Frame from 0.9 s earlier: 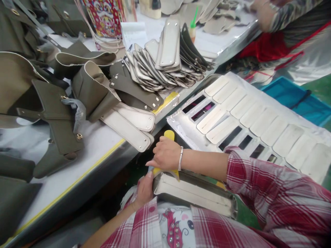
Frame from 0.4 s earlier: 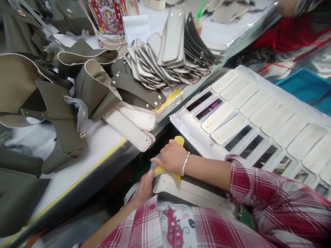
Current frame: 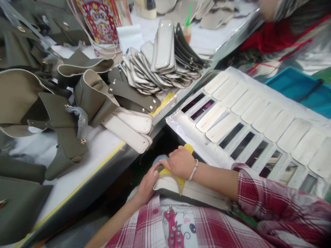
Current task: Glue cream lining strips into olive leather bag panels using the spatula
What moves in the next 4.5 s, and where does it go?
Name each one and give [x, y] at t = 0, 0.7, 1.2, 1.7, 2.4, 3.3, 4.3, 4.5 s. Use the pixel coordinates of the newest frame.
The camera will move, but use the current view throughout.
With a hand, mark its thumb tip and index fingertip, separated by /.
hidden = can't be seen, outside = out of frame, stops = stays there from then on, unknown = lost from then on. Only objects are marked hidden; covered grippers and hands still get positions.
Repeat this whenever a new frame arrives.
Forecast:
yellow plastic spatula: [177, 172] [209, 222] [171, 242] [173, 241] [160, 228] [154, 216] [156, 209] [159, 206]
olive leather bag body: [191, 192] [183, 197] [193, 210] [191, 207] [195, 207] [193, 207] [196, 196] [197, 196]
left hand: [156, 171]/[161, 163] [163, 177]/[167, 172] [152, 177]/[165, 176] [142, 182]/[153, 173] [143, 182]/[161, 171] [147, 170]/[166, 170] [152, 166]/[165, 164] [156, 169]/[165, 166]
right hand: [160, 161]/[171, 163] [202, 210]/[204, 209] [170, 220]/[169, 224] [170, 223]/[166, 222] [162, 212]/[159, 218] [156, 208]/[153, 214] [158, 207]/[151, 208] [159, 201]/[154, 208]

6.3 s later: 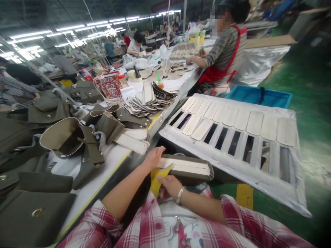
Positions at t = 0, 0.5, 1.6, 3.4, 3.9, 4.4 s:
yellow plastic spatula: [156, 181] [160, 180] [168, 156] [199, 164] [240, 190] [227, 181]
olive leather bag body: [185, 169] [186, 167] [180, 165] [175, 166] [180, 168] [181, 164]
left hand: [162, 148]/[165, 151] [164, 148]/[165, 152] [161, 142]/[163, 148] [154, 159]/[158, 154] [157, 160]/[159, 153] [212, 185]/[213, 156]
right hand: [158, 177]/[157, 187] [160, 174]/[160, 186] [158, 152]/[164, 151] [196, 153]/[197, 159] [236, 173]/[237, 183] [223, 169]/[227, 174]

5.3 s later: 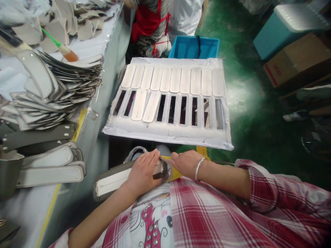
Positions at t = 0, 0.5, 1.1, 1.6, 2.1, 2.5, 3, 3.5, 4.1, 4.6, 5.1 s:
yellow plastic spatula: [175, 169] [177, 176] [170, 206] [163, 218] [165, 213] [168, 213] [165, 212] [158, 213] [151, 213] [146, 220] [170, 205]
left hand: [163, 177]/[161, 153] [161, 178]/[158, 154] [158, 194]/[156, 157] [167, 186]/[157, 154] [167, 181]/[156, 153] [168, 180]/[157, 154] [169, 181]/[159, 155] [167, 185]/[160, 154] [164, 184]/[159, 153] [162, 188]/[159, 154] [163, 174]/[155, 154]
right hand: [169, 161]/[176, 160] [170, 172]/[179, 168] [166, 195]/[166, 192] [158, 198]/[153, 201] [157, 195]/[156, 197] [159, 196]/[159, 201] [159, 197]/[157, 198] unknown

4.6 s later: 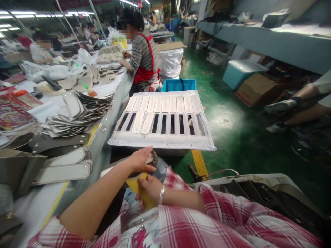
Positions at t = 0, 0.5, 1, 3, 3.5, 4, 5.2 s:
yellow plastic spatula: [141, 191] [161, 181] [162, 178] hidden hidden [160, 139] hidden
olive leather bag body: [127, 165] [128, 170] [133, 173] [136, 163] stops
olive studded base panel with cream lining: [62, 174] [62, 174] [62, 174] [62, 174] [62, 174] [58, 169] [45, 172]
left hand: [154, 169]/[151, 146] [154, 157]/[149, 148] [150, 155]/[148, 147] [90, 160]/[81, 153] [78, 173]/[81, 167] [76, 174]/[77, 168] [35, 176]/[46, 175]
right hand: [139, 178]/[138, 179] [156, 171]/[156, 174] [155, 166]/[156, 175] unknown

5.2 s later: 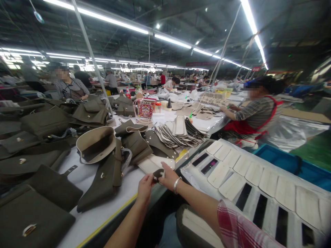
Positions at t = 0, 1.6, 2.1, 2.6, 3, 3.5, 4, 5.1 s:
olive leather bag body: [199, 227] [199, 227] [199, 227] [199, 227] [199, 227] [199, 227] [201, 223] [213, 225]
olive studded base panel with cream lining: [152, 169] outside [280, 247] [255, 237] [245, 224] [246, 220] outside outside
left hand: [154, 174]/[155, 176] [175, 207]/[177, 206] unknown
right hand: [160, 179]/[162, 162] outside outside outside outside outside outside outside

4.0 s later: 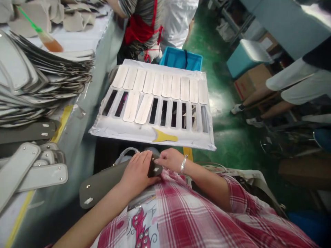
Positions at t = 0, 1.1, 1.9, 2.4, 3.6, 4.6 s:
olive leather bag body: [124, 161] [124, 162] [125, 162] [119, 162] [103, 169] [109, 169]
olive studded base panel with cream lining: [119, 180] [125, 175] [128, 176] [115, 179] [102, 183] [103, 184]
left hand: [159, 178]/[154, 154] [162, 171]/[156, 153] [69, 187]/[68, 187] [72, 195]/[71, 206] [69, 196]/[66, 202] [72, 201]/[67, 202]
right hand: [155, 162]/[162, 166] [157, 161]/[165, 164] [153, 161]/[159, 150] [95, 203]/[91, 174] [80, 208]/[79, 180] [80, 201]/[81, 180]

